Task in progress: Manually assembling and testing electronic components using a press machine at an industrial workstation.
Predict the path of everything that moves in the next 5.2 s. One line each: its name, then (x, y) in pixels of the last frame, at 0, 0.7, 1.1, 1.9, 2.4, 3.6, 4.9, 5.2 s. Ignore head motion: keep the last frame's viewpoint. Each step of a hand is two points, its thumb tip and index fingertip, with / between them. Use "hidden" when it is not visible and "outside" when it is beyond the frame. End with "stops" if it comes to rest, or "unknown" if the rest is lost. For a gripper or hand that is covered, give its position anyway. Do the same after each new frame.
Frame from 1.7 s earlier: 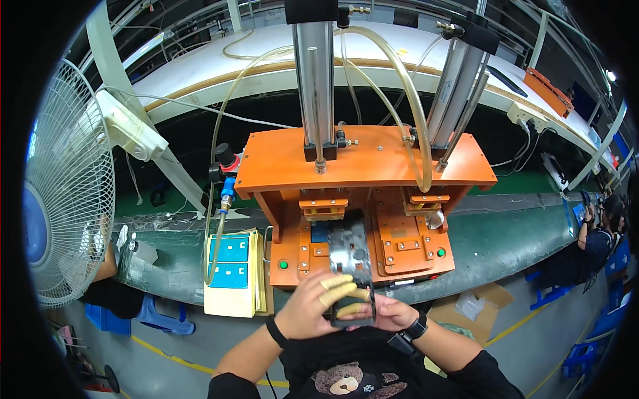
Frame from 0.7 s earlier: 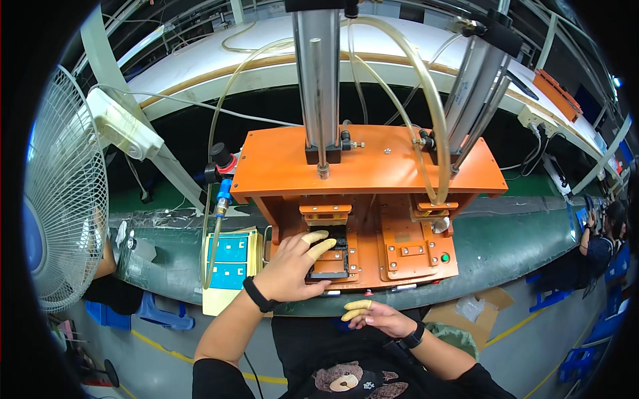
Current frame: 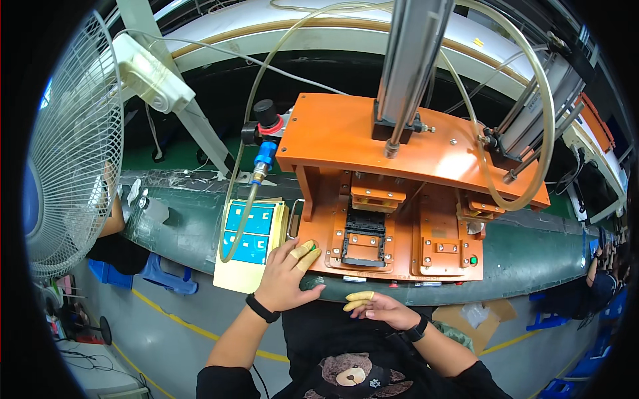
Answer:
black phone frame: (364, 238) (364, 238) (364, 238) (364, 238) (400, 247) hidden hidden hidden
blue adhesive film: (245, 247) (253, 253) (252, 251) (210, 307) (337, 285) (353, 213) (371, 219) (371, 219)
yellow backing sheet: (243, 262) (251, 260) (256, 263) (249, 249) stops
left hand: (319, 286)/(316, 251) (274, 271)/(262, 249) (253, 251)/(247, 246) (180, 309)/(186, 292) (306, 276)/(307, 246) (336, 173)/(337, 154) (337, 213)/(340, 196) (290, 235)/(288, 220)
right hand: (366, 313)/(350, 298) (288, 317)/(270, 301) (291, 314)/(273, 298) (351, 293)/(350, 280) (439, 271)/(443, 261) (494, 211)/(489, 209) (495, 214)/(492, 215) (489, 211)/(486, 210)

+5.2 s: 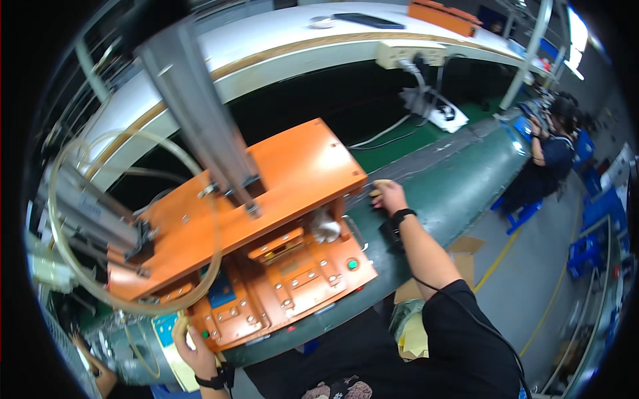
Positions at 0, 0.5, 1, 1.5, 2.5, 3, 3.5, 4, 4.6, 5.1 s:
black phone frame: (435, 107) (435, 107) (440, 103) (443, 136) (433, 272) (255, 359) (218, 324) (221, 317) (231, 313) (231, 313)
left hand: (193, 330)/(185, 319) (194, 332)/(190, 323) (189, 312)/(187, 308) (189, 314)/(188, 310) (213, 345)/(189, 337) (308, 393)/(295, 369) (245, 337)/(230, 307) (240, 341)/(219, 298) (229, 366)/(199, 345) (202, 378)/(195, 372)
right hand: (376, 184)/(374, 184) (419, 146)/(423, 144) (430, 132)/(437, 125) (425, 120)/(430, 123) (462, 306)/(452, 299) (337, 372)/(310, 369) (287, 332)/(276, 330) (307, 342)/(298, 339) (282, 358)/(274, 355) (252, 370)/(245, 367)

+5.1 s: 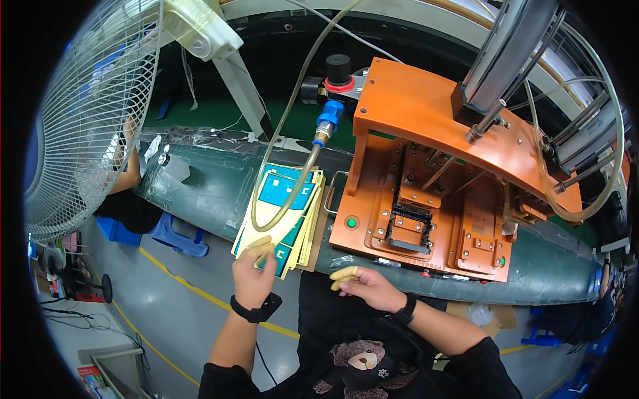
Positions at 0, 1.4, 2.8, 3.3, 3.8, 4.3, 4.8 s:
black phone frame: (410, 225) (410, 225) (528, 216) hidden hidden hidden hidden
black phone frame: hidden hidden (569, 209) (569, 209) (553, 202) (544, 226) (519, 264)
blue adhesive film: (286, 193) (367, 288) (341, 227) (325, 223) (295, 246) (348, 218) (379, 197)
yellow backing sheet: (272, 219) (430, 353) hidden hidden hidden hidden hidden
left hand: (273, 258)/(271, 247) (340, 288)/(340, 276) (341, 192)/(346, 171) (336, 178)/(334, 160) (309, 149)/(311, 134) (342, 177)/(337, 165) (383, 154)/(379, 141)
right hand: (342, 284)/(332, 277) (442, 356)/(440, 358) (533, 244)/(530, 240) (520, 173)/(516, 174) (539, 201)/(543, 207) (542, 244)/(541, 245) (512, 290)/(513, 285)

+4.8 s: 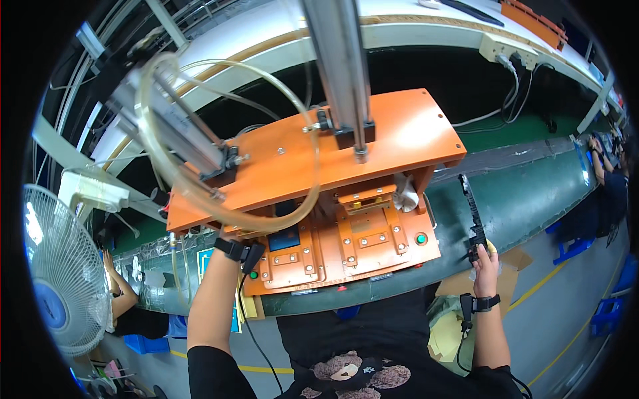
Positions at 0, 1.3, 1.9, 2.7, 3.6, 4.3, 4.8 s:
black phone frame: (473, 217) (457, 270) (308, 288) (280, 257) (289, 257) stops
left hand: (263, 205)/(259, 195) (288, 298)/(283, 273) (317, 338)/(310, 307) (286, 275)/(281, 245) (256, 312)/(241, 290) (260, 334)/(249, 321) (223, 310)/(220, 307)
right hand: (481, 247)/(483, 239) (453, 331)/(428, 288) (346, 332)/(311, 308) (338, 328)/(324, 308) (318, 328)/(308, 314) (267, 325)/(267, 326) (266, 316)/(267, 318)

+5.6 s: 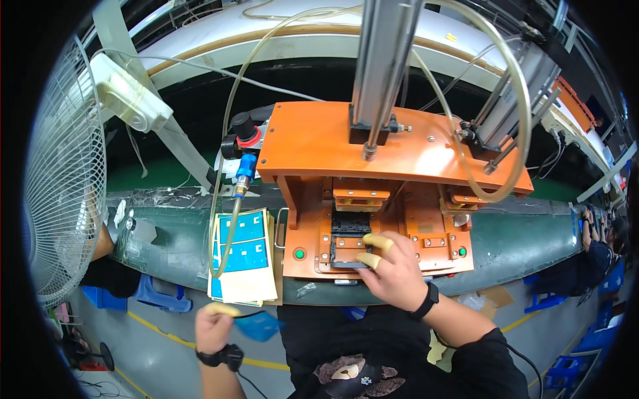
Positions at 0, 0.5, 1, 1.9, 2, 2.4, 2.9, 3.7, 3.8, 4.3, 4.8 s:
black phone frame: (350, 239) (476, 276) (487, 216) hidden hidden hidden hidden hidden hidden hidden hidden
black phone frame: hidden hidden hidden hidden hidden hidden hidden hidden (495, 218) (448, 292) (376, 273)
blue adhesive film: (258, 325) (347, 251) (350, 232) (346, 219) (345, 217) (346, 224) stops
left hand: (225, 315)/(228, 309) (327, 222)/(327, 211) (322, 187)/(328, 173) (333, 199)/(331, 188) (332, 200)/(330, 189) (320, 243)/(321, 226) (315, 256)/(307, 234) (332, 259)/(318, 240) (326, 259)/(313, 241) (397, 347)/(408, 313) (374, 325)/(379, 293)
right hand: (363, 270)/(364, 253) (536, 269)/(521, 261) (501, 238)/(493, 233) (471, 197)/(467, 198) (471, 196)/(467, 198) (471, 198)/(467, 200) (473, 183)/(478, 182) (500, 192)/(492, 196) (506, 214)/(495, 218) (460, 348)/(431, 310) (404, 324)/(357, 301)

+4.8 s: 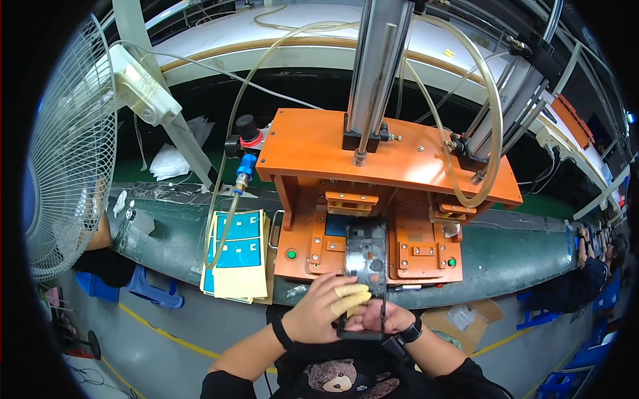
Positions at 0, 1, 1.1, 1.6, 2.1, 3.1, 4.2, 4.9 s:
black phone frame: (364, 277) (340, 246) stops
left hand: (359, 328)/(365, 296) (328, 272)/(344, 243) (330, 276)/(343, 247) (292, 287)/(292, 262) (284, 283)/(278, 257) (264, 271)/(256, 249) (252, 282)/(254, 267) (242, 277)/(242, 269)
right hand: (389, 328)/(345, 304) (362, 330)/(348, 311) (361, 331)/(346, 311) (359, 332)/(343, 314) (339, 335)/(323, 316) (278, 311)/(274, 297) (270, 293)/(258, 276) (266, 287)/(250, 278)

